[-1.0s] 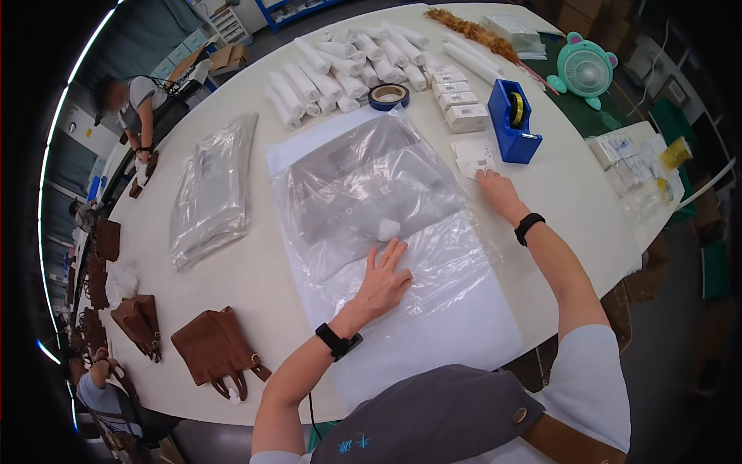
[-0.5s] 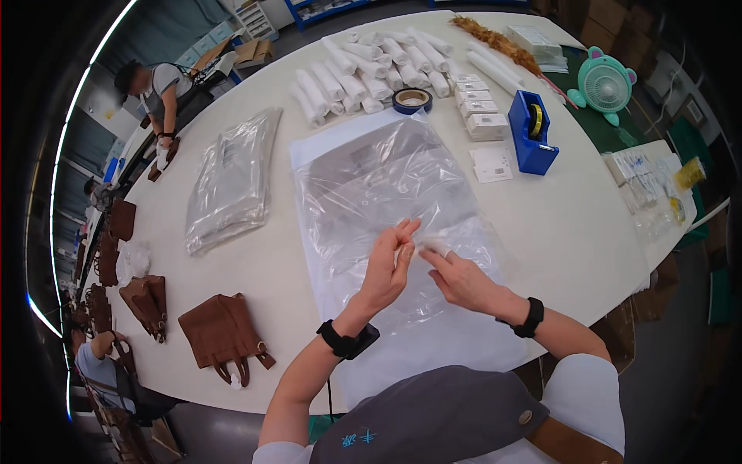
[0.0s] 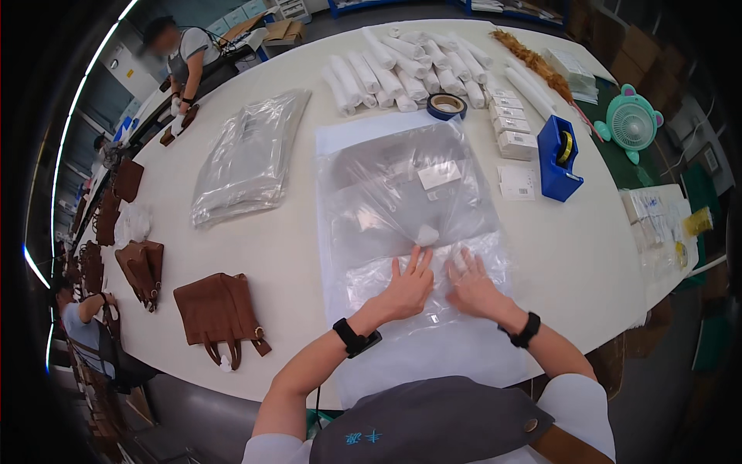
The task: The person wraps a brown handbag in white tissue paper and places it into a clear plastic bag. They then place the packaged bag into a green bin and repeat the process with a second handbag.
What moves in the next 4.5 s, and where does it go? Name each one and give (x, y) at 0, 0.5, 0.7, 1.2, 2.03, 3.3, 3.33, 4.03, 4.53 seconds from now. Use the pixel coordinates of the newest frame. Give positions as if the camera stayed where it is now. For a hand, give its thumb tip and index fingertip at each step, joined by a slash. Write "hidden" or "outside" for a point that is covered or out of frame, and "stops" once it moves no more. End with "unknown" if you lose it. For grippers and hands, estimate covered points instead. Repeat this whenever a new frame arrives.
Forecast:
wrapped handbag in clear plastic bag: (408, 197) (405, 195) (406, 199) (407, 194) (418, 202) (422, 239) stops
white barcode label card: (439, 174) (439, 174) (439, 174) (439, 174) (452, 188) (465, 226) (467, 230) (468, 233) (466, 236)
left hand: (431, 287)/(429, 277) (391, 198)/(383, 168) unknown
right hand: (449, 288)/(451, 262) (417, 176)/(413, 151) (415, 178)/(413, 155) (422, 230)/(415, 206) (444, 334)/(436, 335) (518, 250)/(513, 267) (519, 251)/(515, 272) (497, 249)/(498, 222) (453, 312)/(445, 294)

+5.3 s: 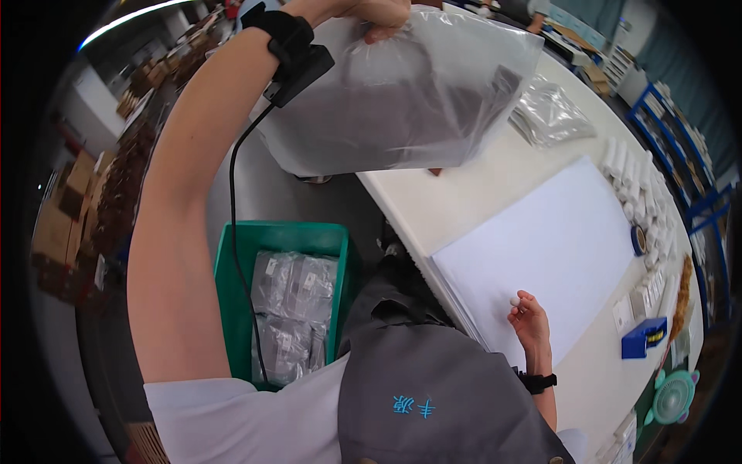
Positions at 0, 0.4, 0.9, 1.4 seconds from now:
wrapped handbag in clear plastic bag: (388, 99) (201, 143) (171, 191) (273, 279)
left hand: (371, 41)/(367, 43) (153, 106)/(166, 98) (102, 183)/(108, 171) (255, 286)/(256, 279)
right hand: (524, 299)/(521, 294) (478, 263)/(473, 263) (473, 267)/(468, 268) (475, 279)/(470, 282)

